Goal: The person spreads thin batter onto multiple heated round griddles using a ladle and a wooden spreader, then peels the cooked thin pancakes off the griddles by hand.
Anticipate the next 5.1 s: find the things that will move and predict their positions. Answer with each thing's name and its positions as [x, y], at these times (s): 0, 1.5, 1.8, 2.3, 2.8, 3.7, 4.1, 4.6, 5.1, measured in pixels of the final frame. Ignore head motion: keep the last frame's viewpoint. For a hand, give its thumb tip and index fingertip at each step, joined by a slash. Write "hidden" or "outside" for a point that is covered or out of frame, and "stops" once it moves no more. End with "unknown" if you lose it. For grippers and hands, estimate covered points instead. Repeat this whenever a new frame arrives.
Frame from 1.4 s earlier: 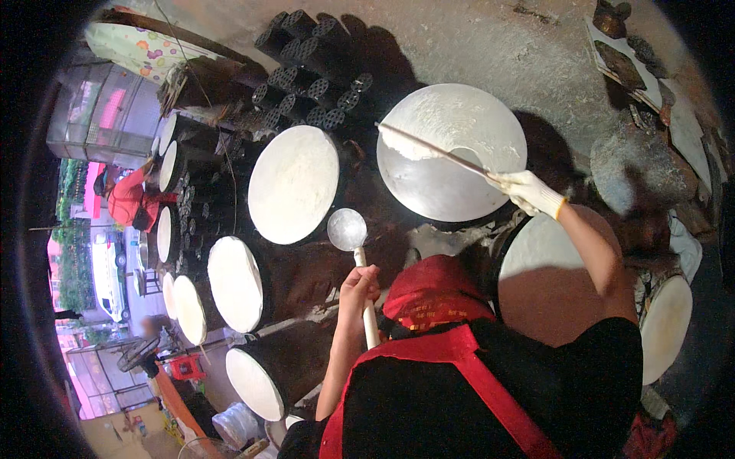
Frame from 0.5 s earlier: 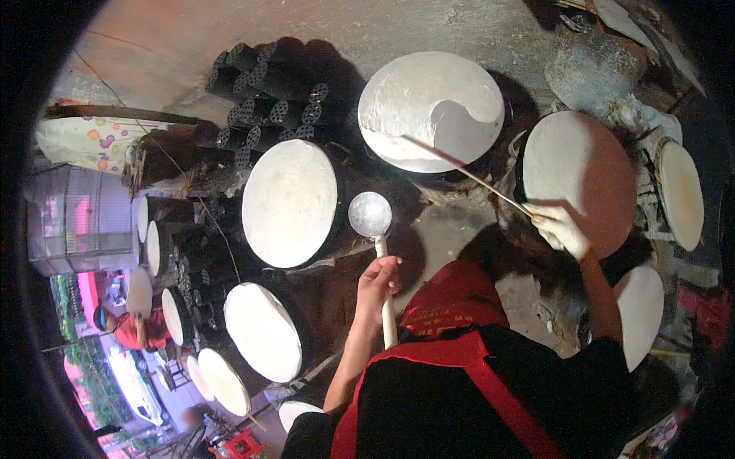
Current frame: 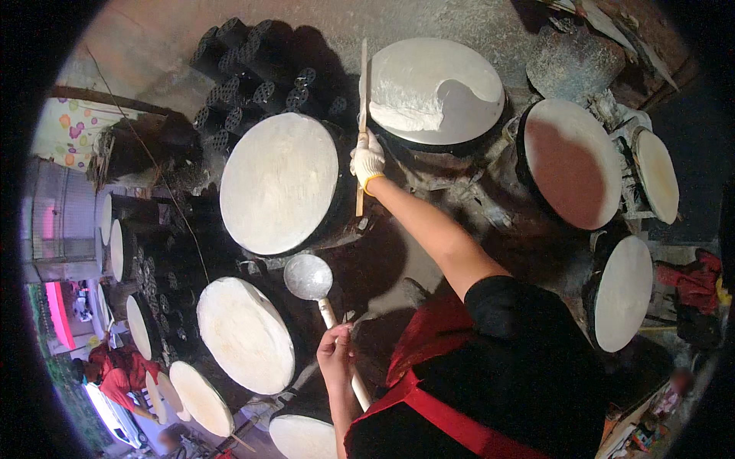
metal ladle with white handle: [324, 305] [424, 221] [413, 210] [412, 216] [404, 150] [397, 197] [365, 350] [375, 439] outside
long flat wooden spreader: [363, 124] [491, 118] [498, 133] [455, 130] [488, 141] [504, 131] [320, 215] [195, 321] [197, 340]
left hand: [342, 329]/[347, 327] [440, 239]/[443, 230] [429, 234]/[434, 232] [428, 239]/[431, 239] [417, 159]/[415, 168] [406, 213]/[414, 212] [377, 344]/[383, 346] [383, 430]/[387, 429] outside/[350, 457]
right hand: [363, 132]/[363, 128] [496, 132]/[489, 128] [498, 150]/[499, 137] [472, 157]/[471, 143] [506, 187]/[504, 174] [514, 172]/[513, 157] [384, 240]/[376, 233] [226, 290]/[226, 288] [207, 304]/[207, 296]

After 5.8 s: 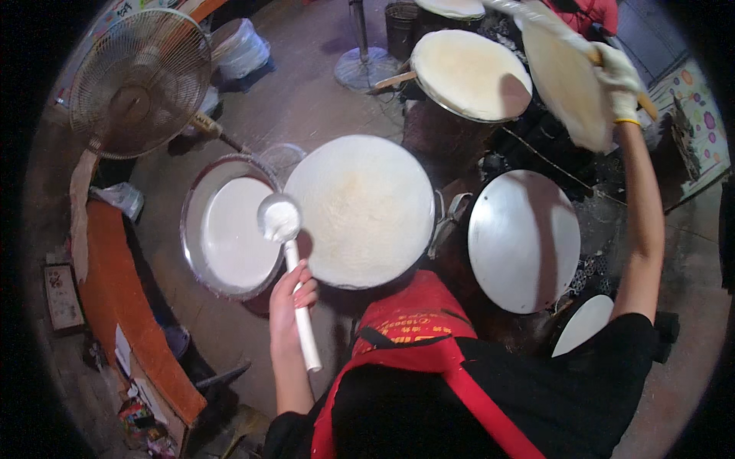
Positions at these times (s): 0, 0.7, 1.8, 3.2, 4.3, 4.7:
metal ladle with white handle: [291, 248] [255, 328] [245, 309] [268, 296] [252, 251] [229, 228]
long flat wooden spreader: [565, 34] [419, 105] [294, 228] [523, 113] [238, 229] [247, 234]
thin round pancake: [565, 83] [467, 73] [467, 73] hidden hidden hidden
thin round pancake: [358, 211] [358, 211] [332, 207] [469, 72] stops
left hand: [298, 267]/[305, 262] [261, 343]/[266, 334] [252, 314]/[254, 315] [269, 305]/[276, 300] [256, 262]/[254, 255] [231, 231]/[233, 238]
right hand: [598, 56]/[594, 42] [456, 104]/[456, 102] [350, 243]/[357, 232] [504, 111]/[503, 116] [272, 256]/[260, 238] [299, 276]/[283, 252]

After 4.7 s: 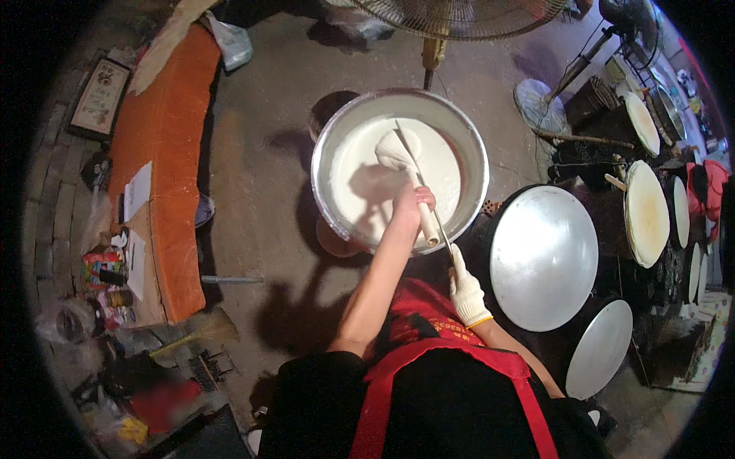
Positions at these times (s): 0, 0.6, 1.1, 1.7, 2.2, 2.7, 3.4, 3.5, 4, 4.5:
metal ladle with white handle: [412, 174] [334, 30] [402, 166] [592, 320] [616, 395] [640, 369] [556, 359] [550, 354] [537, 349] [535, 352]
long flat wooden spreader: [427, 195] [488, 129] [546, 300] [589, 375] [589, 422] [589, 385] [582, 391] [574, 399] [579, 396] [592, 375]
left hand: [408, 177]/[413, 188] [325, 49]/[349, 72] [373, 169]/[398, 189] [584, 322]/[581, 326] [600, 396]/[608, 389] [632, 377]/[625, 377] [534, 383]/[530, 380] [527, 378]/[523, 374] [514, 373]/[510, 371] [517, 374]/[513, 373]
right hand: [454, 276]/[459, 245] [514, 265]/[531, 235] [522, 354]/[539, 336] [546, 425]/[549, 413] [563, 440]/[573, 431] [574, 395]/[579, 385] [563, 398]/[571, 392] [557, 399]/[563, 397] [563, 402]/[570, 397] [576, 396]/[581, 384]

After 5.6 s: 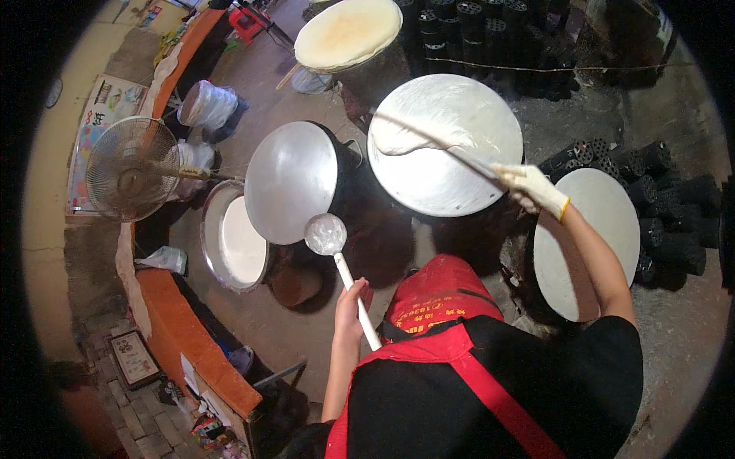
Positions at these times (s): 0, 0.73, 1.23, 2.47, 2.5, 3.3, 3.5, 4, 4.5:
metal ladle with white handle: [340, 262] [344, 225] [288, 263] [330, 255] [332, 254] [364, 252] [380, 252] [420, 201] [382, 236]
long flat wooden spreader: [454, 149] [443, 205] [368, 146] [430, 227] [420, 224] [468, 217] [506, 194] [471, 214] [444, 234]
left hand: [361, 281]/[361, 280] [349, 258]/[351, 256] [294, 291]/[299, 288] [335, 286]/[341, 281] [338, 286]/[343, 280] [375, 283]/[376, 286] [381, 281]/[386, 281] [427, 212]/[425, 216] [378, 245]/[386, 251]
right hand: [504, 176]/[495, 167] [477, 263]/[473, 249] [365, 156]/[361, 161] [431, 234]/[429, 223] [423, 234]/[420, 223] [461, 237]/[468, 222] [501, 218]/[506, 203] [472, 251]/[476, 234] [453, 275]/[459, 259]

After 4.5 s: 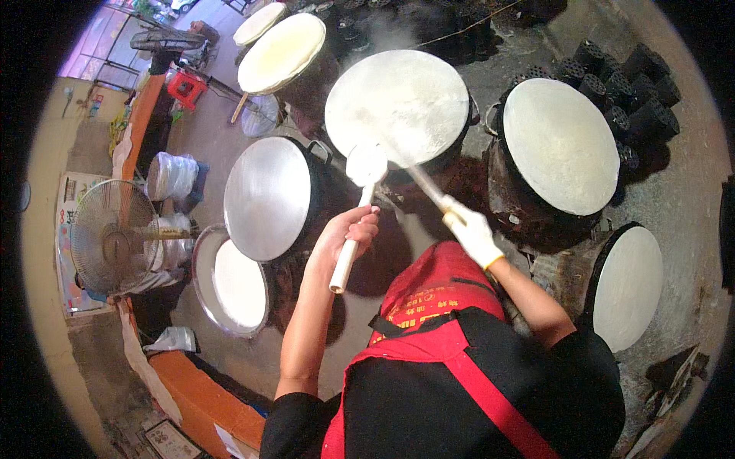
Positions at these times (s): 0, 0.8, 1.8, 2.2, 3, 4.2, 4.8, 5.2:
metal ladle with white handle: [366, 195] [239, 237] [257, 189] [196, 191] [244, 304] [287, 326] [289, 340] [275, 323]
long flat wooden spreader: [425, 184] [449, 177] [320, 207] [287, 197] [290, 207] [267, 216] [268, 199] [318, 198]
left hand: [366, 207]/[375, 208] [235, 250]/[242, 250] [260, 202]/[255, 200] [213, 209]/[210, 206] [256, 306]/[258, 311] [297, 319]/[302, 320] [302, 334]/[308, 334] [287, 321]/[291, 322]
right hand: [450, 218]/[449, 203] [465, 247]/[473, 231] [331, 244]/[335, 227] [296, 220]/[302, 204] [300, 231]/[303, 220] [301, 202]/[301, 201] [301, 176]/[302, 177] [338, 199]/[336, 196]

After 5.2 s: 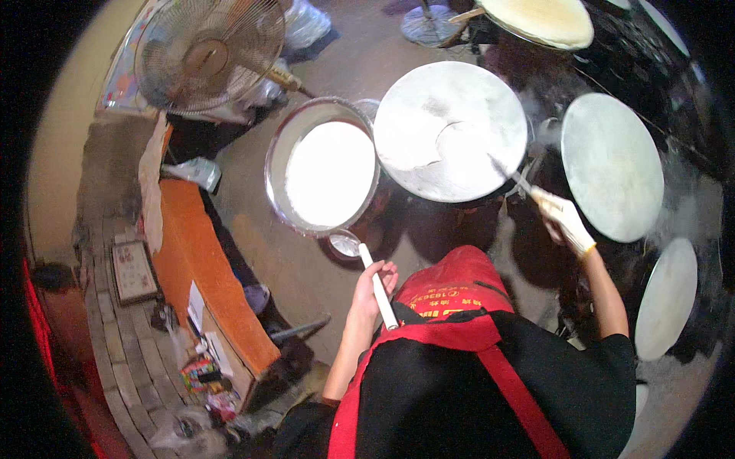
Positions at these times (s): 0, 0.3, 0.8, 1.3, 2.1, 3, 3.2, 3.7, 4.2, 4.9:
metal ladle with white handle: [365, 255] [359, 225] [289, 258] [300, 248] [330, 252] [380, 244] [376, 244] [365, 232] [373, 230] [372, 220]
long flat wooden spreader: [519, 180] [462, 199] [378, 137] [430, 202] [456, 203] [483, 194] [512, 191] [517, 179] [465, 178] [467, 177]
left hand: [381, 262]/[385, 265] [372, 244]/[376, 245] [309, 280]/[307, 281] [309, 267]/[310, 271] [342, 272]/[343, 275] [393, 265]/[394, 267] [389, 266]/[390, 265] [377, 258]/[377, 262] [378, 258]/[380, 259] [380, 242]/[377, 247]
right hand: [542, 202]/[534, 193] [508, 263]/[505, 250] [378, 149]/[371, 157] [432, 218]/[424, 220] [456, 214]/[446, 214] [502, 221]/[494, 225] [530, 224]/[521, 226] [505, 206]/[513, 190] [465, 211]/[475, 198] [482, 222]/[488, 207]

